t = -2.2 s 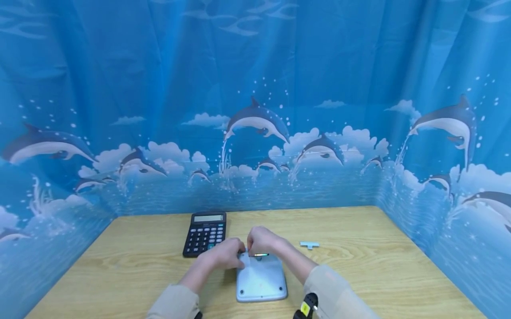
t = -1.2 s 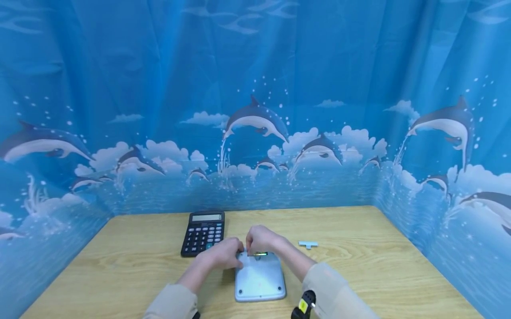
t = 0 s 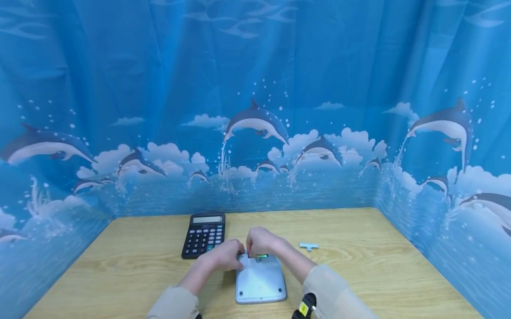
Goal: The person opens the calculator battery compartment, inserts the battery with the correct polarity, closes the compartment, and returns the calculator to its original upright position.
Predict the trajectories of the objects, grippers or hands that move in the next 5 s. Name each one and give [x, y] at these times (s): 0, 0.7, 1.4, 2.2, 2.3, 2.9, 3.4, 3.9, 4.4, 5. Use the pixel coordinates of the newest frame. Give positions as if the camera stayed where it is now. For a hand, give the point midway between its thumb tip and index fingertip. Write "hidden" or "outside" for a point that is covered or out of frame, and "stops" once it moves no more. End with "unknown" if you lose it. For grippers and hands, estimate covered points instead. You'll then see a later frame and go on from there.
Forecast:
white battery cover: [309, 245] [309, 245] [309, 245] [308, 246] [308, 246] [307, 246] [304, 245] [303, 243] [300, 241] [283, 243]
right hand: [249, 256] [251, 256] [250, 254] [285, 244] [291, 245] [310, 250] [309, 252] [308, 247] [304, 242] [287, 245]

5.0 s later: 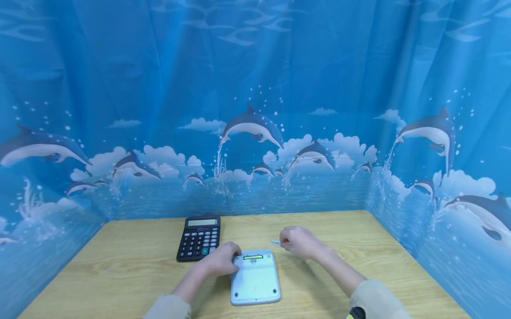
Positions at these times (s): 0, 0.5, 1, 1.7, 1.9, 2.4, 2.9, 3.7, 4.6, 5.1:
white battery cover: [278, 244] [264, 247] [255, 252] [251, 254] stops
right hand: [281, 246] [268, 250] [259, 254] [254, 257] [254, 258] stops

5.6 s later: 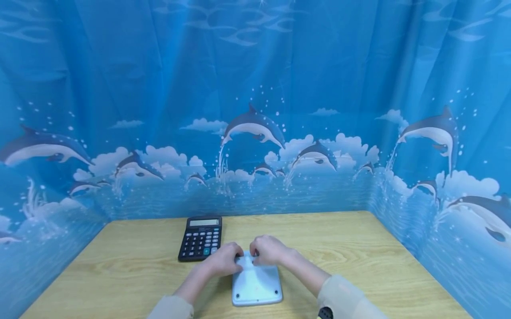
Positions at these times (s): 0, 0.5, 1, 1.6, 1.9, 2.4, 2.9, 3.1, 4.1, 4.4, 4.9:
white calculator: [256, 279] [256, 279] [256, 278] [256, 277] [256, 277] [255, 275] [254, 265] [255, 259] [255, 253] [256, 252] [253, 243]
white battery cover: [251, 258] [252, 259] [252, 258] [253, 258] [254, 257] [253, 255] [251, 250] [251, 247] hidden hidden hidden
left hand: [243, 264] [241, 261] [235, 262] [236, 265] [236, 265] [237, 265] [237, 261] [237, 260] [238, 259] [239, 259] [239, 249]
right hand: [253, 262] [252, 262] [251, 280] [258, 286] [264, 286] [267, 290] [269, 277] [270, 268] [260, 262] [259, 259] [260, 248]

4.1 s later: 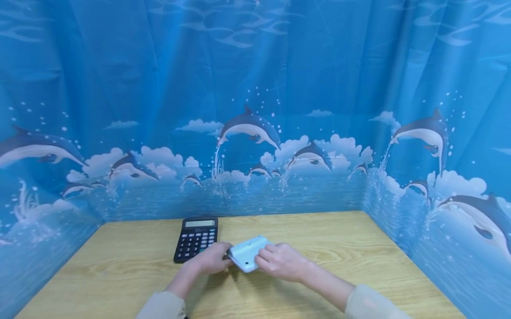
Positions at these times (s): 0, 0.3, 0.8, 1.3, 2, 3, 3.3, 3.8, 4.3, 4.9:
white calculator: [251, 253] [252, 253] [249, 243] [251, 236] [258, 237] [253, 230] [253, 231] [252, 234] [252, 232] [249, 235]
left hand: [235, 259] [235, 259] [235, 249] [235, 235] [231, 234] [239, 241] [239, 241] [235, 239] [233, 235] [231, 238]
right hand: [256, 262] [255, 259] [256, 248] [263, 241] [274, 229] [272, 231] [272, 233] [271, 237] [270, 239] [266, 248]

